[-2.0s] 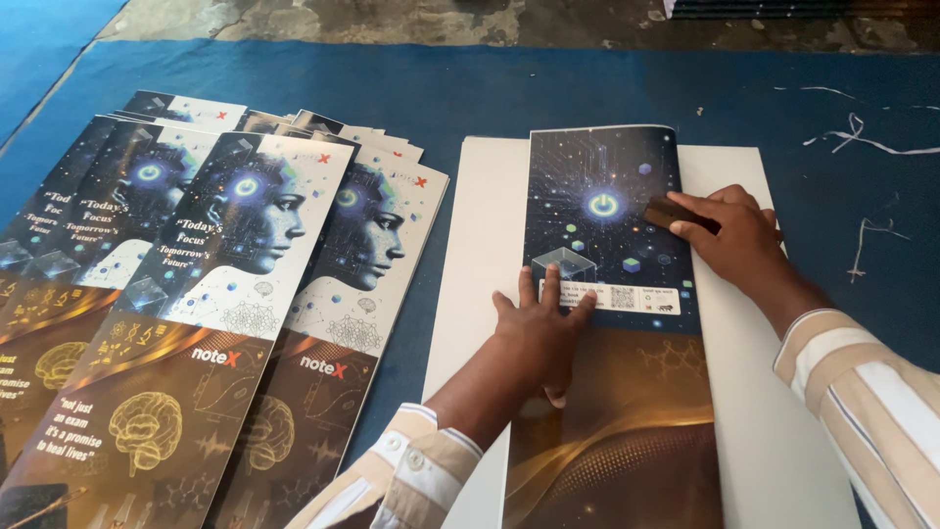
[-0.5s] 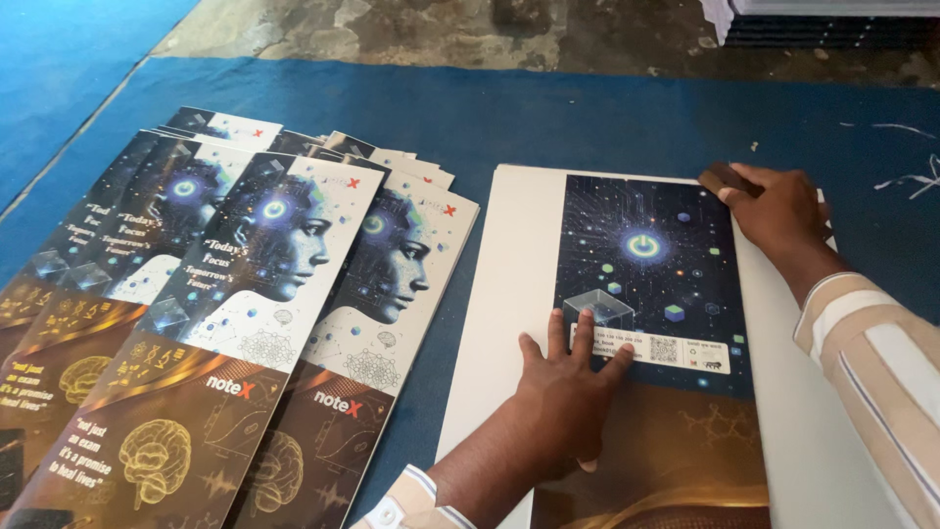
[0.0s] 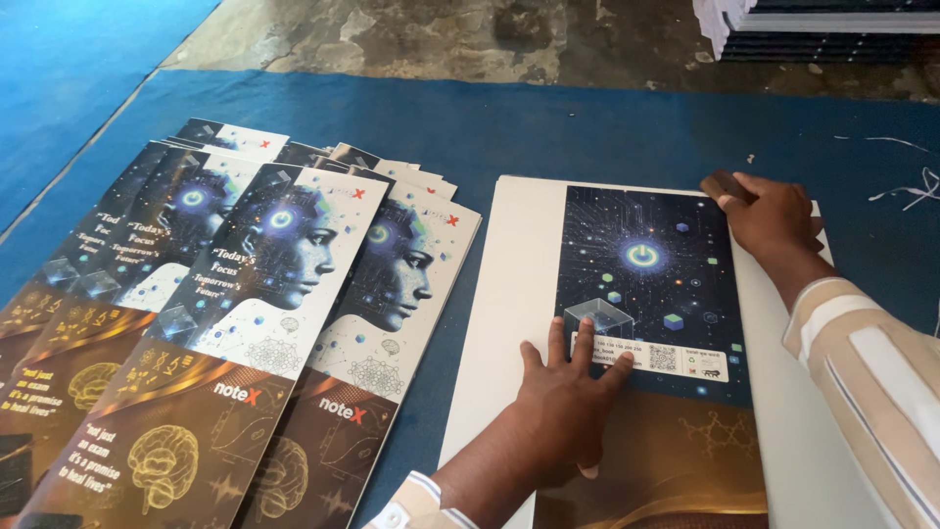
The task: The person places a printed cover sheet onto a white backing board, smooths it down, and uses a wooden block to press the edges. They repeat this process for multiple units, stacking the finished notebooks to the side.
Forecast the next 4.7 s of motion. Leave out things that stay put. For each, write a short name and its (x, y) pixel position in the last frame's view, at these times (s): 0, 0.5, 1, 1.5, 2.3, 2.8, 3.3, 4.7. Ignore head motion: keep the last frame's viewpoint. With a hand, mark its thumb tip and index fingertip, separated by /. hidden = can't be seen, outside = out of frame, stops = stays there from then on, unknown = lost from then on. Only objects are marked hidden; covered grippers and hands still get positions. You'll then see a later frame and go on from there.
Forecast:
folded blue and brown printed cover: (649, 391) (652, 395) (649, 395) (645, 401) (644, 405) (645, 416) (649, 420) (642, 426)
dark wooden block: (728, 190) (725, 223) (722, 285) (716, 330) (720, 410) (730, 499) outside outside
left hand: (582, 473)/(626, 353) (588, 476)/(632, 352) (587, 475)/(631, 356) (585, 506)/(627, 357) (580, 502)/(623, 354) (578, 507)/(622, 360) (580, 505)/(624, 359) (582, 517)/(615, 383)
right hand: (721, 200)/(736, 179) (716, 235)/(725, 207) (714, 293)/(718, 262) (709, 336)/(708, 301) (711, 414)/(705, 373) (718, 495)/(708, 447) outside/(707, 506) outside

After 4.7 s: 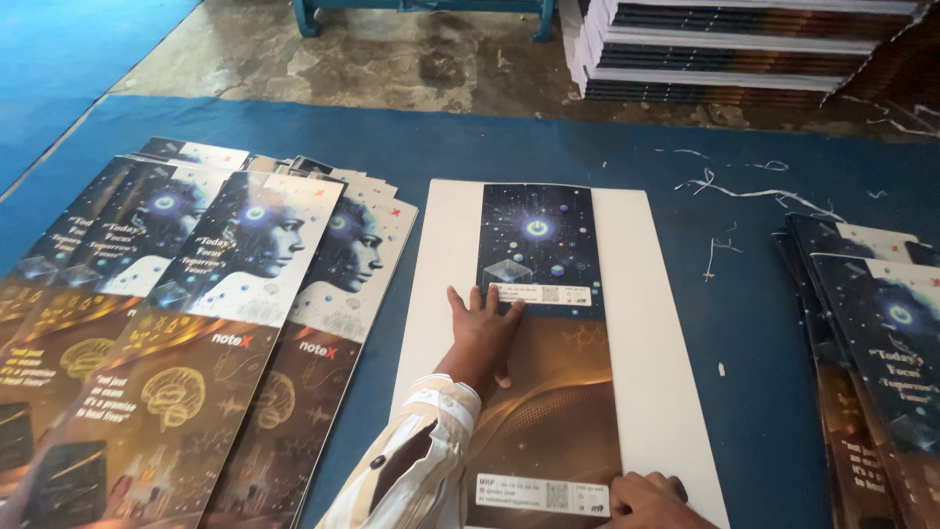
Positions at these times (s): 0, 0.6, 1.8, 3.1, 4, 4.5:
folded blue and brown printed cover: (542, 329) (552, 340) (555, 349) (461, 350) (238, 337) (227, 344)
dark wooden block: (664, 488) (757, 381) (771, 424) stops
left hand: (502, 389)/(521, 298) (518, 373)/(520, 359) (638, 449)/(593, 376) (435, 346)/(443, 323) (111, 376)/(116, 359) (108, 380)/(75, 369)
right hand: outside/(624, 522) (752, 386)/(768, 384) (680, 414)/(703, 441) (682, 418)/(696, 436) (685, 419)/(702, 436) (684, 422)/(702, 442)

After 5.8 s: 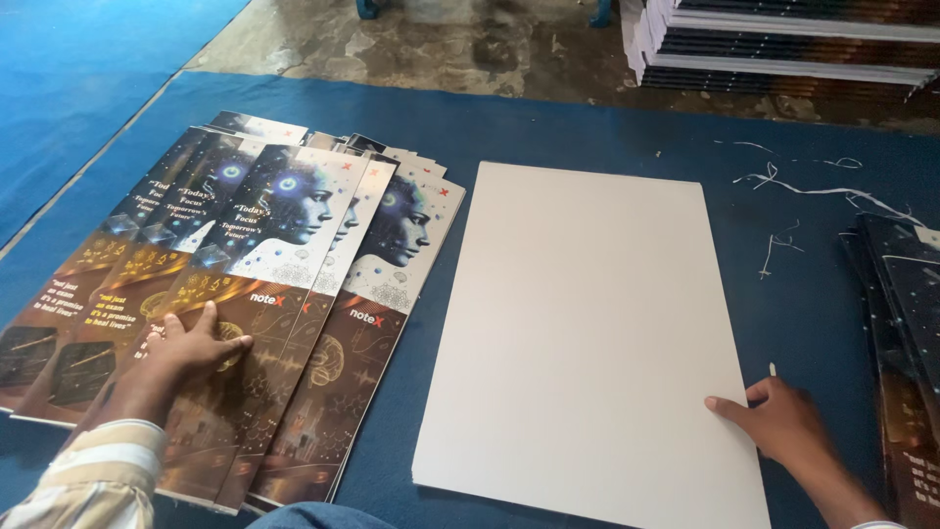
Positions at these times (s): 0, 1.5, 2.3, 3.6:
large cover sheet with white reverse: (587, 326) (597, 333) (637, 336) (596, 324)
left hand: (249, 338)/(209, 303) (462, 348)/(453, 349) (493, 352)/(481, 318) (495, 353)/(483, 316)
right hand: (708, 401)/(752, 405) (740, 377)/(748, 385) (791, 379)/(806, 366) (578, 340)/(608, 280)

